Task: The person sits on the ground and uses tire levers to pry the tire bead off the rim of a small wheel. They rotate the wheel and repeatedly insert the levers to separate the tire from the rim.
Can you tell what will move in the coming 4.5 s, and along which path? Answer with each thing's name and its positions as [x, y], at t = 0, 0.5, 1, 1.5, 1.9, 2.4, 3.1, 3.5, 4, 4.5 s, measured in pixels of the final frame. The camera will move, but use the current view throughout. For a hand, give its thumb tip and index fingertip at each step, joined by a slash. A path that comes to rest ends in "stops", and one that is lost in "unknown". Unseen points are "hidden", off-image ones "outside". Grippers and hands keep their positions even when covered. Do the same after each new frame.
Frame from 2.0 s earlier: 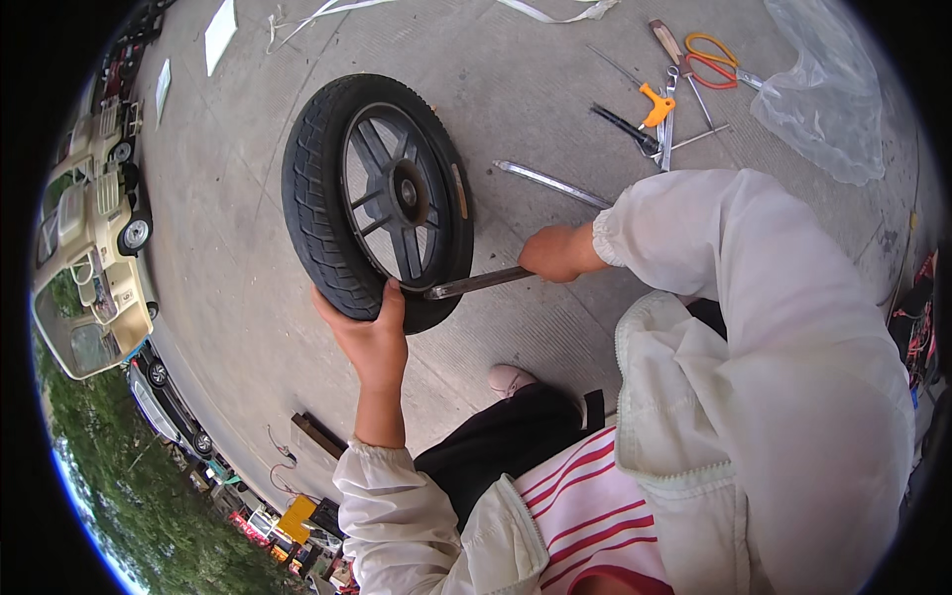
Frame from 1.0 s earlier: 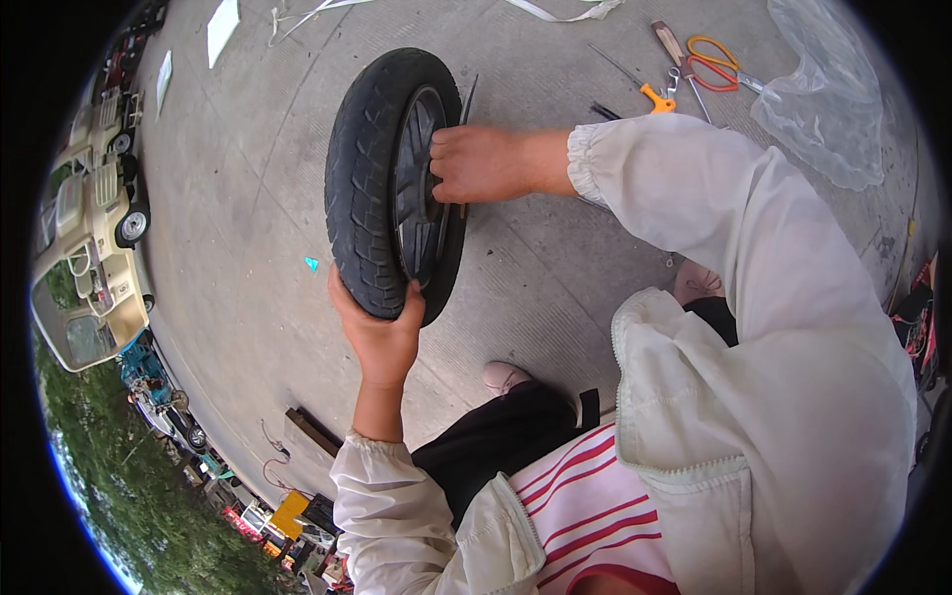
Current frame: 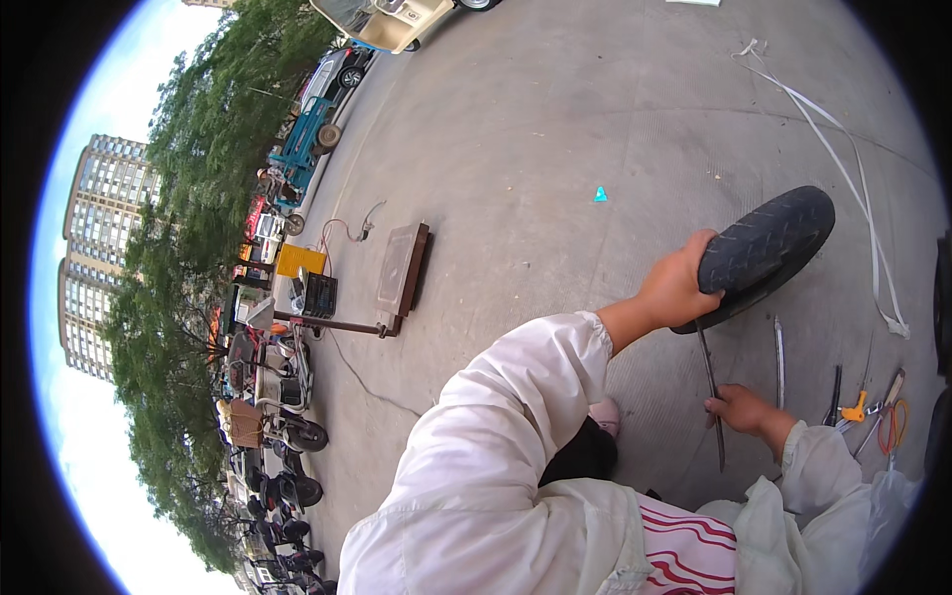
small spoked wheel with black tire: [759, 257] [749, 241] [738, 249] [745, 244] [740, 242] [749, 248] [740, 246] [738, 241] [753, 247] [758, 249]
long metal tire lever: [714, 393] [674, 388] [680, 394] [694, 378] [780, 347] [789, 291] [773, 286] [739, 361] [701, 373] [697, 384]
left hand: [718, 295]/[714, 235] [718, 265]/[688, 210] [704, 277]/[681, 220] [710, 284]/[686, 229] [703, 279]/[680, 223] [707, 295]/[692, 239] [702, 288]/[679, 231] [692, 272]/[674, 225] [703, 280]/[693, 228] [709, 284]/[696, 229]
right hand: [708, 402]/[715, 408] [662, 404]/[668, 409] [677, 420]/[679, 423] [694, 408]/[697, 405] [796, 372]/[798, 366] [784, 301]/[786, 302] [766, 299]/[768, 301] [731, 362]/[736, 368] [697, 378]/[700, 383] [692, 379]/[691, 389]

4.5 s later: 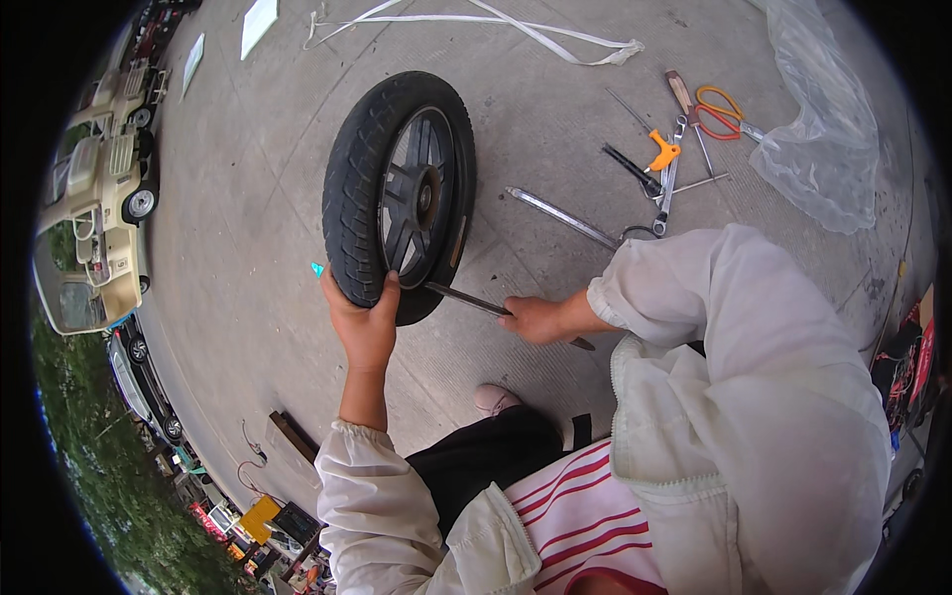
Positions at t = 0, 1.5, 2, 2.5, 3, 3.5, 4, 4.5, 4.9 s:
small spoked wheel with black tire: [400, 196] [383, 214] stops
long metal tire lever: [507, 314] [499, 328] [493, 305] [523, 205] [447, 177] [443, 184] [507, 241] [479, 214] [504, 238]
left hand: [394, 275]/[342, 254] [374, 288]/[352, 277] [387, 283]/[339, 271] [377, 285]/[337, 274] [387, 286]/[342, 275] [386, 285]/[343, 275] [377, 283]/[336, 273] [383, 279]/[335, 266] [379, 275]/[336, 263]
right hand: [496, 320]/[511, 320] [508, 350]/[520, 341] [507, 324]/[509, 309] [528, 213]/[533, 205] [458, 191]/[461, 191] [451, 207]/[454, 207] [504, 252]/[516, 244] [476, 233]/[490, 219] [501, 250]/[517, 239]

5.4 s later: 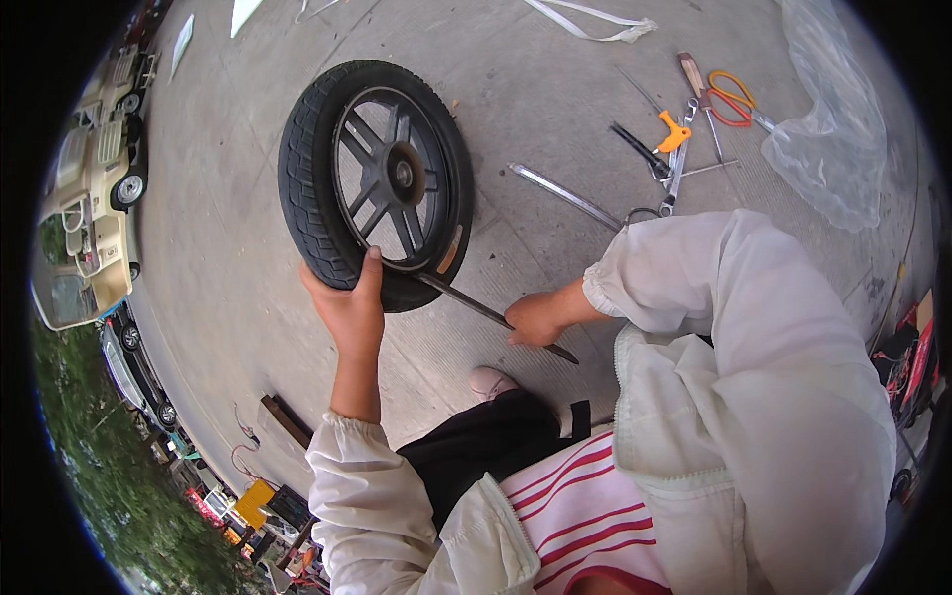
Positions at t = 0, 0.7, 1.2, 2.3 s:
small spoked wheel with black tire: [378, 184] [388, 203] [390, 186] [391, 186]
long metal tire lever: [500, 320] [507, 338] [509, 244] [449, 168]
left hand: [375, 251]/[321, 242] [387, 278]/[346, 264] [390, 259]/[338, 240] [399, 277]/[350, 249]
right hand: [512, 348]/[525, 330] [520, 364]/[533, 359] [538, 249]/[538, 241] [456, 187]/[453, 181]

